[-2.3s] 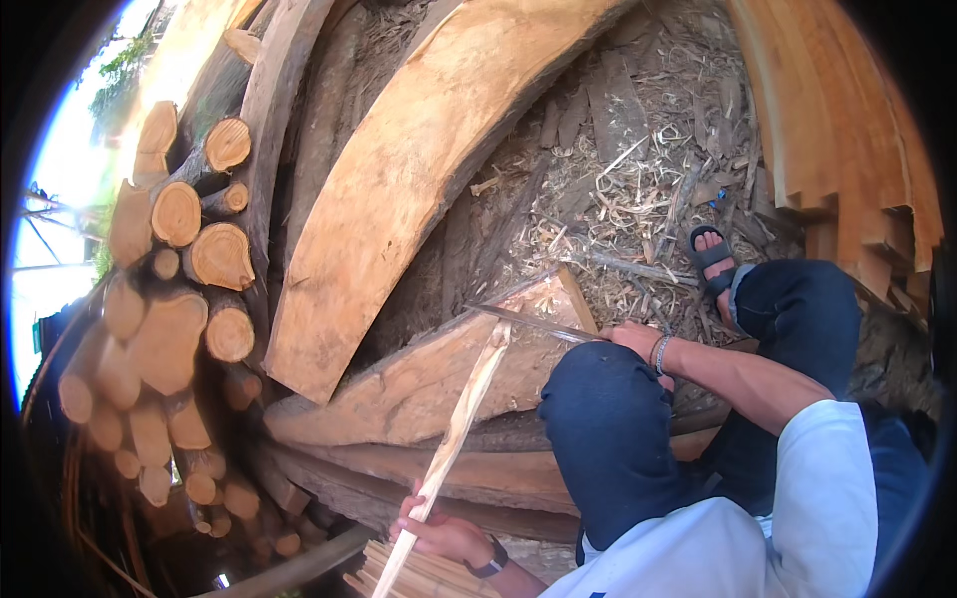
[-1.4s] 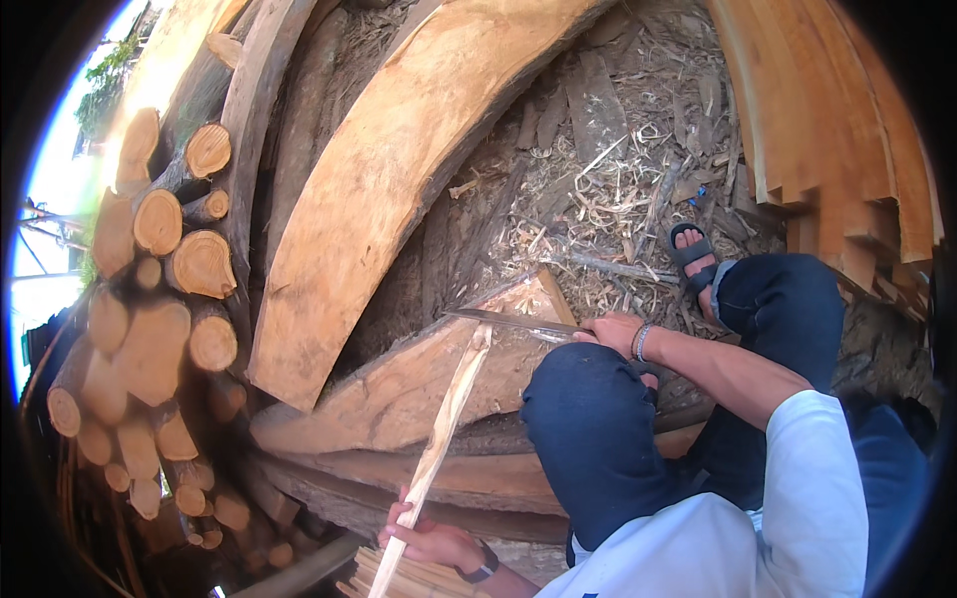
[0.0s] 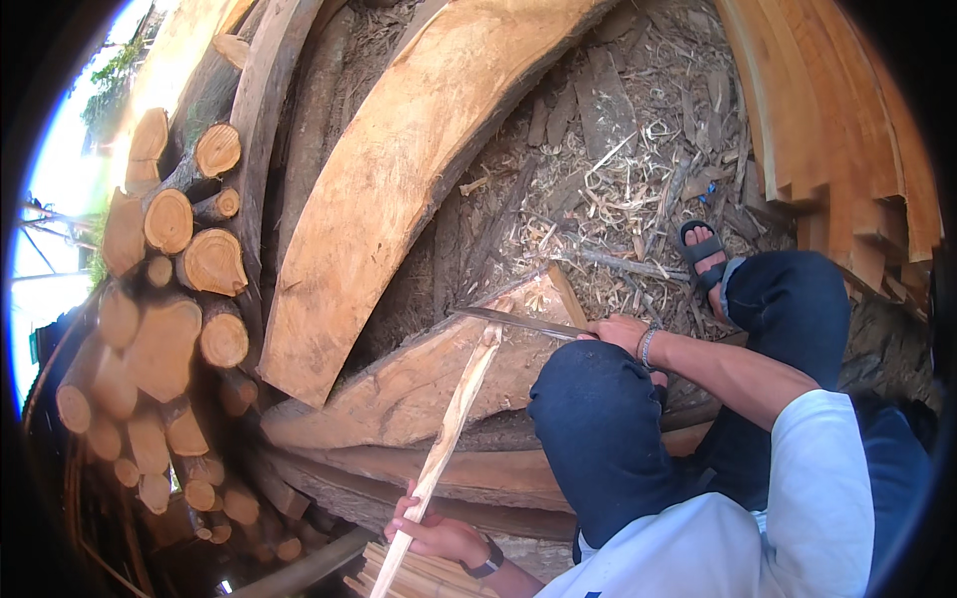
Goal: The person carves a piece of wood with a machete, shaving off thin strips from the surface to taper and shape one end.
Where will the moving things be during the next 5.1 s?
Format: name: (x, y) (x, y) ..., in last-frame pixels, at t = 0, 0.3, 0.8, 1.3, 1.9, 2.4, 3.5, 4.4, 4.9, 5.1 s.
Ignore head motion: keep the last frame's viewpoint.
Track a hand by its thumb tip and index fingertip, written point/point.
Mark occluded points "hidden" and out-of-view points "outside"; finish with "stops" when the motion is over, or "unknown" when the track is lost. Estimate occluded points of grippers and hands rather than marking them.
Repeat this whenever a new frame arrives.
right hand: (582, 337)/(596, 341) (582, 342)/(590, 340) (580, 334)/(591, 336) (577, 332)/(592, 335) (572, 332)/(588, 331) (565, 336)/(579, 334) (568, 332)/(583, 332) (558, 335)/(577, 335) (564, 327)/(581, 331) (568, 323)/(584, 324)

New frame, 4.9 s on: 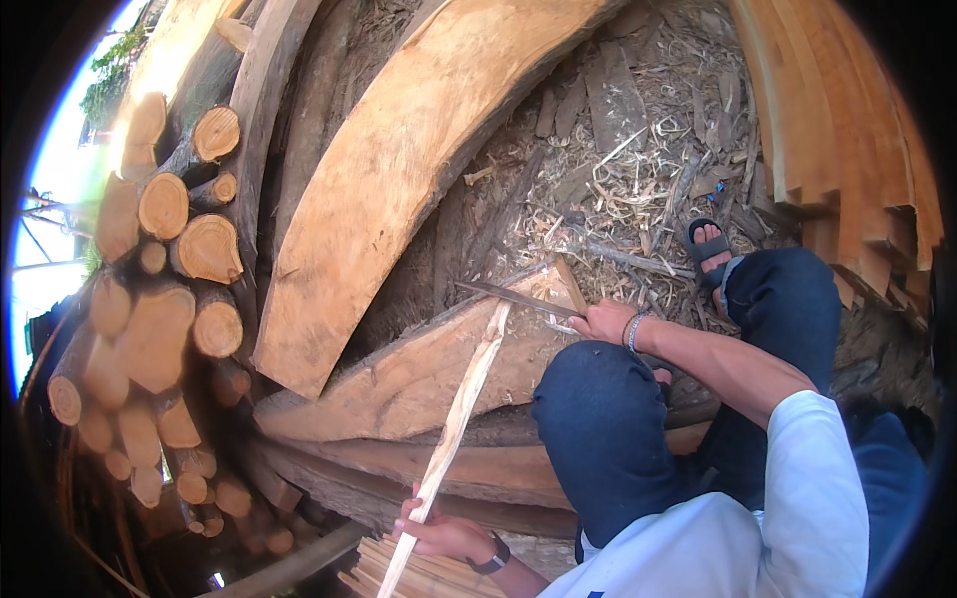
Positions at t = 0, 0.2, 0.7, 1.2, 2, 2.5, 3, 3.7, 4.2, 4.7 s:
machete: (534, 303) (532, 305) (530, 320) (540, 318) (522, 329) (530, 309) (519, 330) (534, 308) (528, 324) (528, 318)
long pale wooden stick: (449, 441) (448, 442) (455, 430) (466, 393) (473, 387) (472, 390) (472, 393) (471, 392) (467, 394) (461, 401)
left hand: (392, 521)/(409, 511) (393, 521)/(408, 511) (387, 533)/(418, 514) (372, 524)/(395, 520) (361, 512)/(382, 511) unknown
right hand: (570, 321)/(587, 326) (575, 317)/(589, 319) (581, 337)/(588, 336) (590, 333)/(601, 330) (566, 343)/(593, 343) (569, 330)/(590, 333) (564, 349)/(586, 347) (573, 329)/(595, 339) (575, 334)/(599, 338) (568, 338)/(593, 344)

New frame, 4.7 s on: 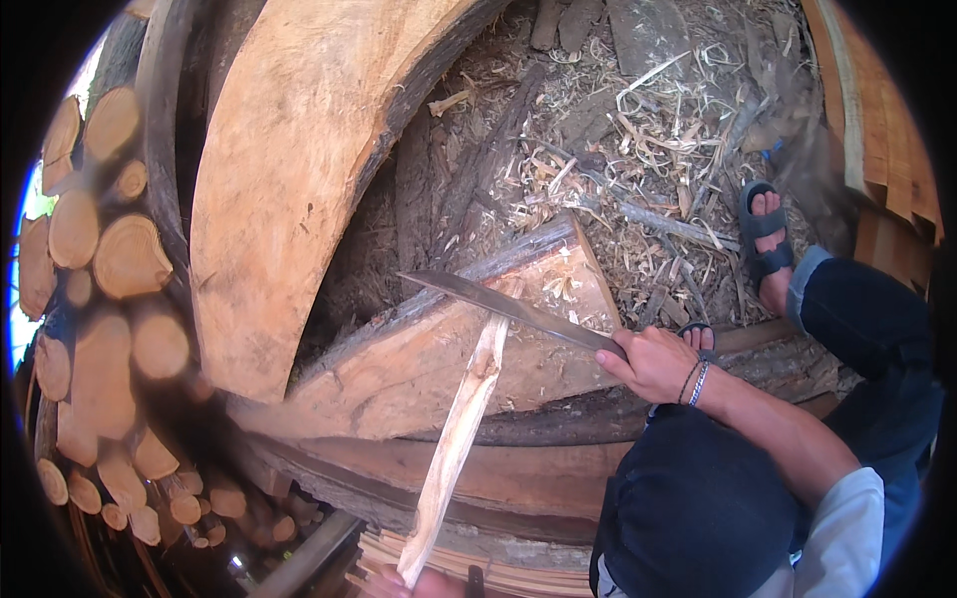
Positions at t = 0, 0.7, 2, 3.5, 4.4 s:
machete: (538, 320) (685, 254) outside (574, 323) (582, 323)
long pale wooden stick: (455, 446) (460, 494) (456, 482) (476, 479) (469, 476)
left hand: outside outside outside/(353, 561) outside outside
right hand: (600, 357)/(628, 354) (792, 271)/(816, 241) (826, 165)/(834, 210) (644, 341)/(693, 348) (650, 341)/(695, 349)

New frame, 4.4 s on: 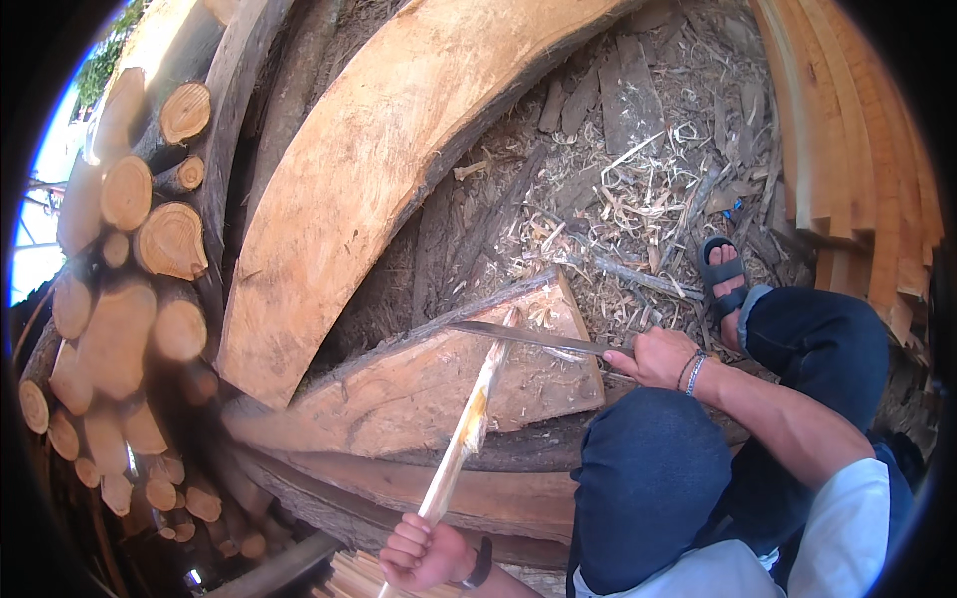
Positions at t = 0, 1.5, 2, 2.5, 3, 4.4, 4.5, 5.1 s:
machete: (556, 341) (568, 326) (565, 338) (563, 341) (576, 322) (546, 348) (555, 336) (551, 339)

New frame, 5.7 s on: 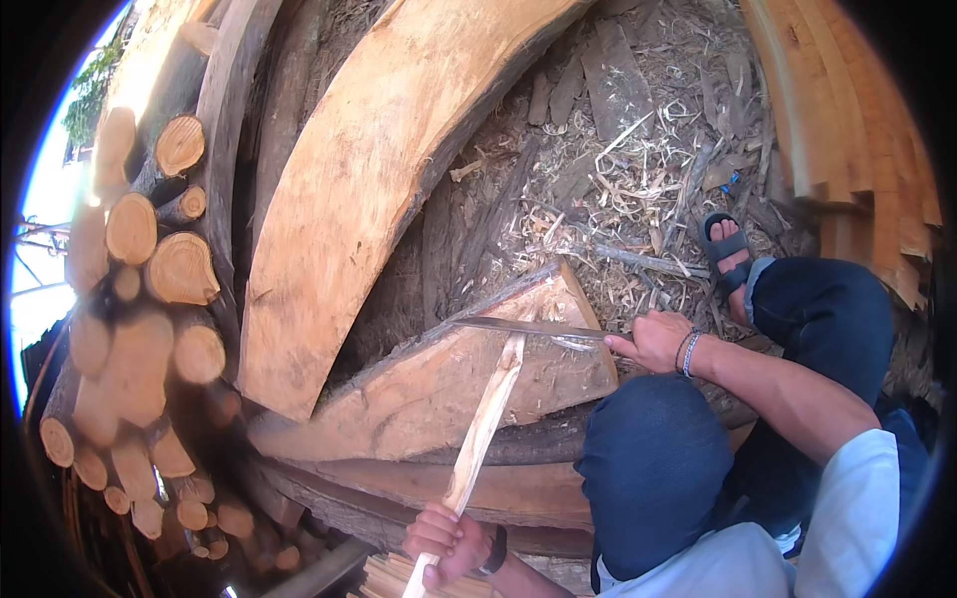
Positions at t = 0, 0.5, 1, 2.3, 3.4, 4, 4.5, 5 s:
machete: (556, 330) (538, 356) (561, 326) (551, 330) (538, 343) (546, 335) (553, 332) (559, 329)
left hand: (431, 566)/(448, 556) (442, 571)/(454, 557) (457, 578)/(466, 558) (449, 573)/(459, 560) (450, 576)/(457, 558) (424, 566)/(444, 555) stops
right hand: (608, 343)/(650, 355) (601, 355)/(643, 361) (606, 339)/(647, 352) (596, 346)/(637, 359) (593, 354)/(632, 364) (598, 351)/(637, 361) stops

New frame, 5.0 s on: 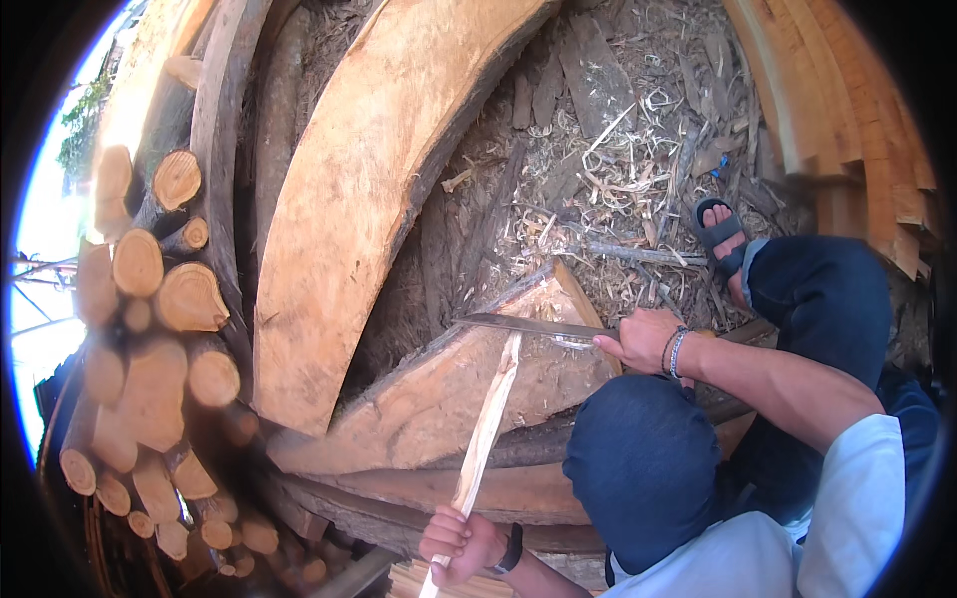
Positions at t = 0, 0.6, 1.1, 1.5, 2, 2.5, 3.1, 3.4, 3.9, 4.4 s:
left hand: (432, 562)/(456, 554) (438, 565)/(460, 556) (445, 566)/(465, 555) (449, 564)/(467, 555) (451, 565)/(466, 558) (458, 562)/(471, 554) (465, 560)/(476, 550) (448, 563)/(463, 554) (463, 562)/(472, 551) (474, 566)/(479, 553)
right hand: (597, 343)/(639, 349) (604, 341)/(647, 348) (610, 327)/(657, 337) (609, 346)/(654, 354) (615, 338)/(659, 346) (618, 341)/(662, 345) (619, 341)/(661, 344) (625, 335)/(667, 342) (621, 349)/(663, 354) (614, 340)/(659, 354)

